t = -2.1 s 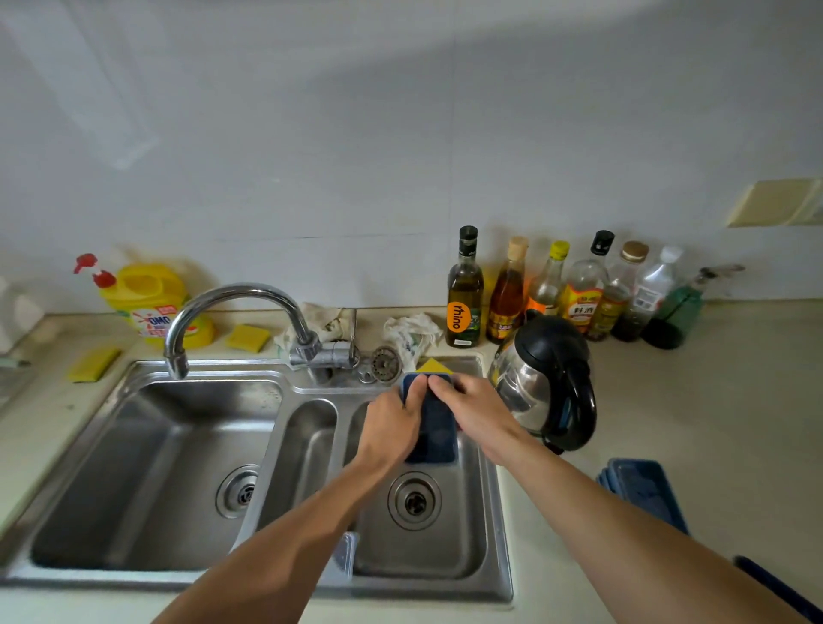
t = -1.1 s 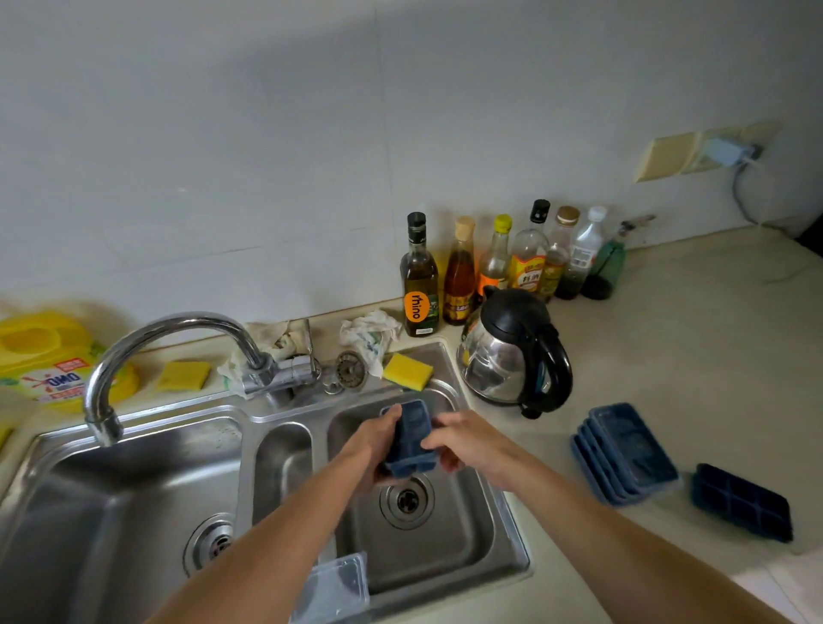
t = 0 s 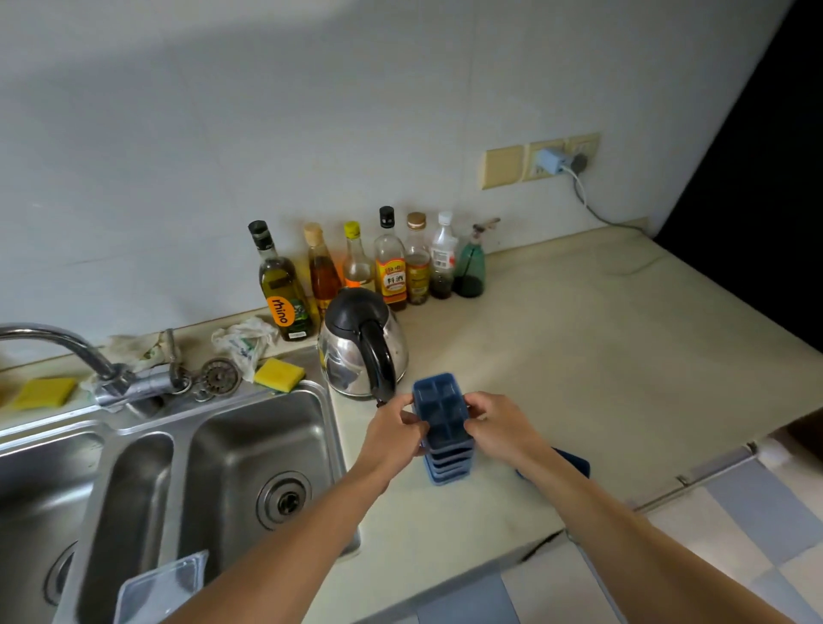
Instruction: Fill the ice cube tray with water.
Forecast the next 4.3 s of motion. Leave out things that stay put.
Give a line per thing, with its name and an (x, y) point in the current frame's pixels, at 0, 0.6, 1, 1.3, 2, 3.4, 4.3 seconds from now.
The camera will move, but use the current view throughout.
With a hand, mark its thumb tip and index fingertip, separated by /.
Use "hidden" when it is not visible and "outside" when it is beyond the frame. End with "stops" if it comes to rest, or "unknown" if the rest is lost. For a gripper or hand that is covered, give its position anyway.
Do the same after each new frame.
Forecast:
blue ice cube tray: (566, 466) (566, 466) (542, 465) (535, 470) (369, 525) (280, 493) (275, 498)
left hand: (424, 426)/(426, 395) (447, 407)/(440, 367) (461, 414)/(454, 374) (460, 416)/(452, 377) (329, 498)/(331, 512) (241, 480)/(248, 488) (248, 402)/(256, 410)
right hand: (473, 424)/(456, 415) (470, 415)/(476, 389) (546, 471)/(553, 431) (556, 495)/(550, 453) (377, 556)/(378, 511) (301, 448)/(306, 437) (349, 338)/(376, 338)

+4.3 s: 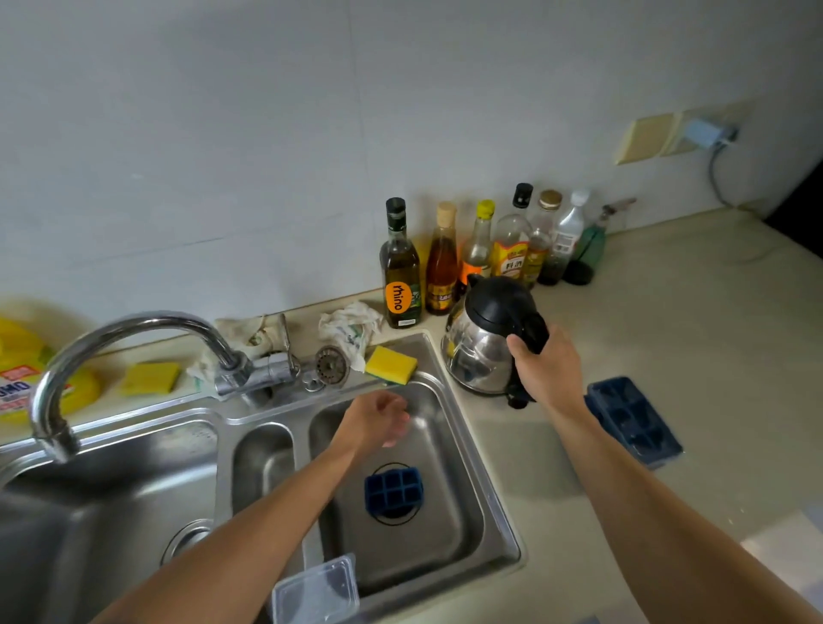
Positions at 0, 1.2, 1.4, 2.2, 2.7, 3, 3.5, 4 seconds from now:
steel kettle with black handle: (494, 337) (498, 434) (495, 473) (474, 508) (468, 508) (467, 508) (467, 511) (469, 516)
left hand: (400, 402)/(406, 410) (412, 438)/(422, 441) (406, 463)/(425, 470) (404, 515)/(437, 533) (395, 522)/(424, 523) (393, 521)/(420, 522) (395, 523)/(424, 525) (394, 530)/(425, 534)
right hand: (512, 335)/(532, 334) (554, 416)/(554, 470) (554, 445)/(561, 505) (499, 474)/(531, 536) (482, 472)/(516, 529) (477, 471)/(514, 523) (477, 473)/(513, 528) (476, 478)/(512, 538)

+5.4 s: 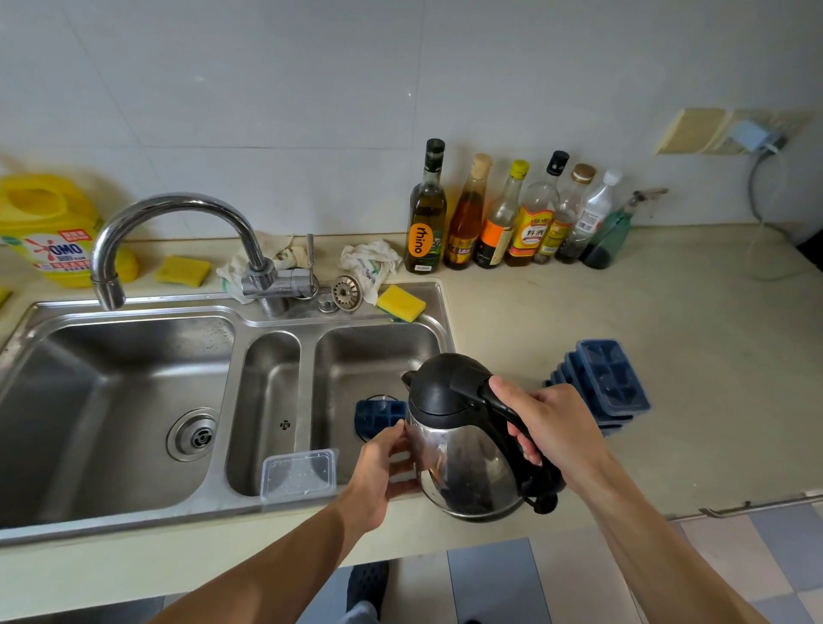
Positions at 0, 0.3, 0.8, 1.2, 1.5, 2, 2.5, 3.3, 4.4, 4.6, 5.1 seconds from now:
clear plastic tray lid: (298, 476) (298, 476) (298, 476) (298, 476) (298, 476) (298, 476) (298, 476) (298, 476) (316, 463) (360, 435) (381, 422)
steel kettle with black handle: (467, 437) (471, 437) (474, 437) (473, 437) (472, 432) (469, 412) (481, 336) (511, 290) stops
left hand: (401, 426)/(419, 437) (406, 423)/(424, 438) (407, 423)/(427, 438) (407, 425)/(424, 437) (407, 420)/(427, 434) (408, 389)/(422, 402) (444, 317)/(449, 300) (491, 280)/(496, 266) (283, 449)/(280, 455) (331, 422)/(329, 422) (360, 413)/(362, 406)
right hand: (491, 379)/(510, 433) (498, 379)/(515, 434) (504, 379)/(519, 434) (503, 376)/(519, 431) (502, 372)/(517, 426) (507, 364)/(512, 413) (525, 306)/(510, 346) (549, 269)/(532, 299) (347, 442)/(347, 442) (390, 415)/(384, 417) (403, 409)/(403, 412)

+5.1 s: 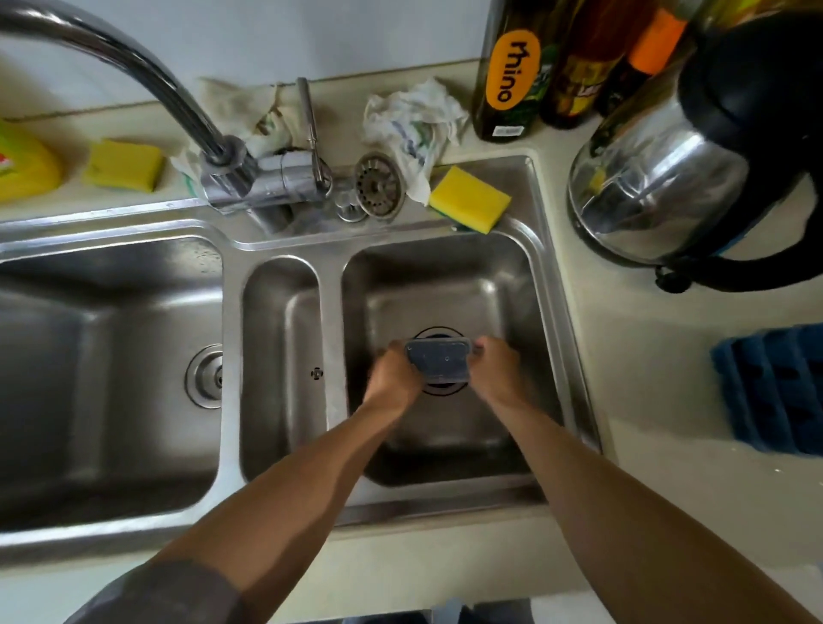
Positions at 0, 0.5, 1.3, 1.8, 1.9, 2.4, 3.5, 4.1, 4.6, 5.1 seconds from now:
blue ice cube tray: (438, 359) (440, 359) (447, 364) (512, 285) (556, 245) (630, 35) (449, 159) (475, 239) (492, 224) (633, 219)
clear plastic tray lid: (438, 360) (441, 360) (444, 355) (484, 253) (511, 214) (563, 58) (447, 145) (477, 220) (490, 222) (620, 214)
left hand: (411, 360)/(413, 348) (407, 359)/(413, 346) (411, 279)/(401, 310) outside/(469, 80) outside/(498, 60) outside/(567, 35) (497, 42)/(443, 117) (506, 165)/(507, 94) (515, 149)/(501, 115) (609, 101)/(568, 157)
right hand: (471, 353)/(470, 355) (476, 357)/(468, 363) (478, 370)/(471, 378) (509, 247)/(512, 265) (552, 202)/(551, 234) (655, 12)/(598, 82) (477, 242)/(460, 175) (480, 283)/(486, 185) (497, 270)/(504, 176) (692, 234)/(688, 201)

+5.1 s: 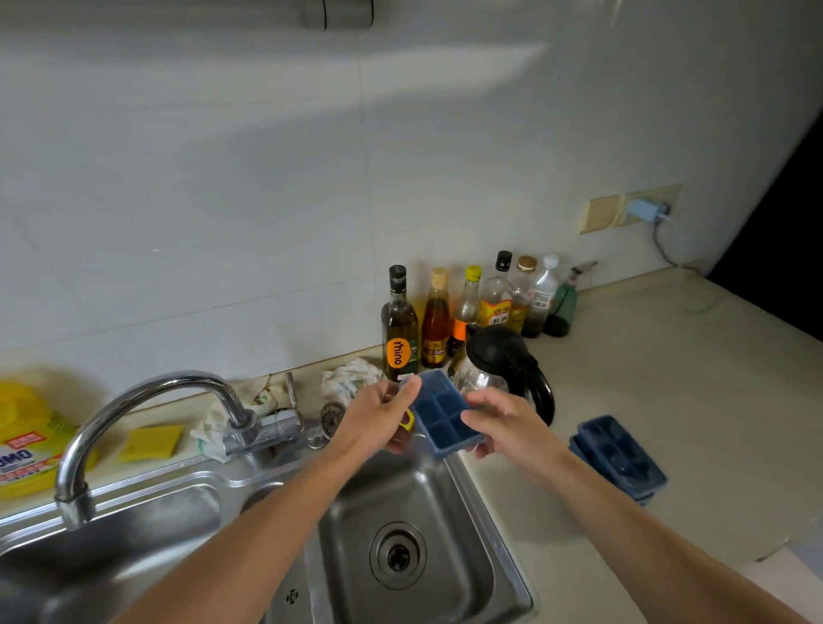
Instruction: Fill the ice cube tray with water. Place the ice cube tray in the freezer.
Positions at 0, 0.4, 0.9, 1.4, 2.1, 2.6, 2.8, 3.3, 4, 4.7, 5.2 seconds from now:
blue ice cube tray: (621, 453) (621, 453) (621, 453) (621, 453) (747, 447) outside outside outside outside stops
blue ice cube tray: (441, 413) (584, 423) (625, 445) (605, 446) (716, 408) outside outside outside outside stops
stack of blue ice cube trays: (588, 454) (588, 454) (588, 454) (588, 454) (723, 471) outside outside outside outside stops
clear plastic tray lid: (441, 412) (584, 421) (624, 442) (604, 443) (718, 405) outside outside outside outside stops
left hand: (417, 380)/(415, 396) (563, 416)/(566, 411) (612, 447)/(611, 434) (576, 448)/(552, 471) (704, 404)/(707, 425) outside outside outside outside outside outside
right hand: (462, 414)/(458, 403) (609, 424)/(605, 422) (651, 446)/(643, 446) (649, 438)/(611, 460) (750, 405)/(709, 429) outside outside outside outside outside outside

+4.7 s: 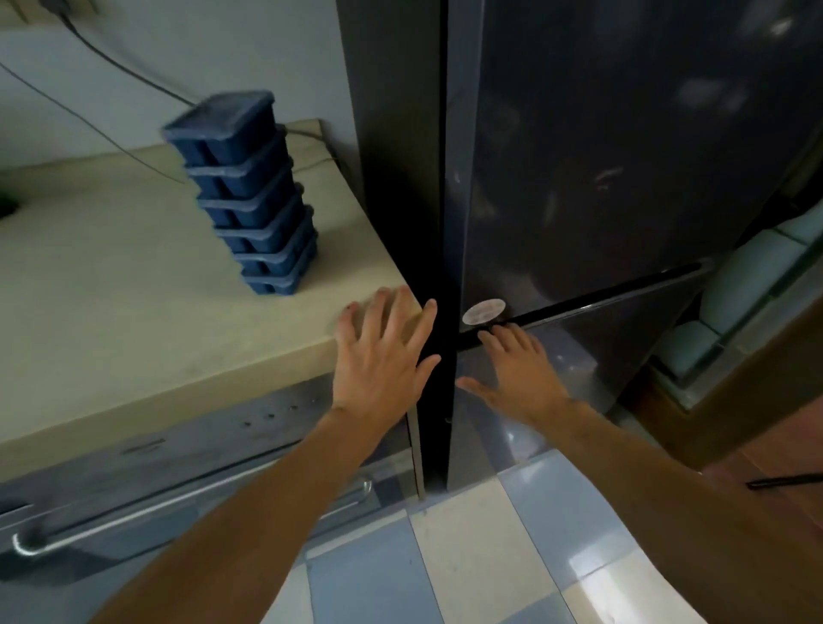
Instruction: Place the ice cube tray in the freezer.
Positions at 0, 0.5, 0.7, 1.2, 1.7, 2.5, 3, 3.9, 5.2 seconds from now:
blue ice cube tray: (239, 171) (239, 171) (239, 171) (239, 171) (239, 171) (239, 171) (239, 171) (239, 171) (259, 160)
blue ice cube tray: (225, 131) (225, 131) (225, 131) (225, 131) (225, 131) (225, 131) (225, 131) (225, 131) (308, 122)
clear plastic tray lid: (220, 116) (220, 116) (220, 116) (220, 116) (220, 116) (220, 116) (220, 116) (220, 116) (305, 102)
dark freezer door: (566, 380) (563, 404) (569, 425) (599, 433) (711, 481) (769, 458) (772, 466) hidden hidden
white freezer drawer: hidden hidden hidden (563, 376) (563, 342) (567, 326) (586, 350) (564, 458) hidden
left hand: (431, 357)/(421, 303) (413, 334)/(419, 308) (420, 339)/(421, 309) (494, 361)/(491, 334) (561, 366)/(555, 336) (561, 333)/(554, 319) (605, 380)/(603, 357) (319, 307)/(320, 305) (257, 167)/(227, 135)
right hand: (455, 376)/(484, 335) (454, 376)/(489, 342) (490, 388)/(527, 366) (552, 417)/(582, 406) (629, 377)/(656, 364) (705, 339)/(754, 296) (699, 343)/(752, 299) (341, 234)/(397, 254) (310, 152)/(344, 134)

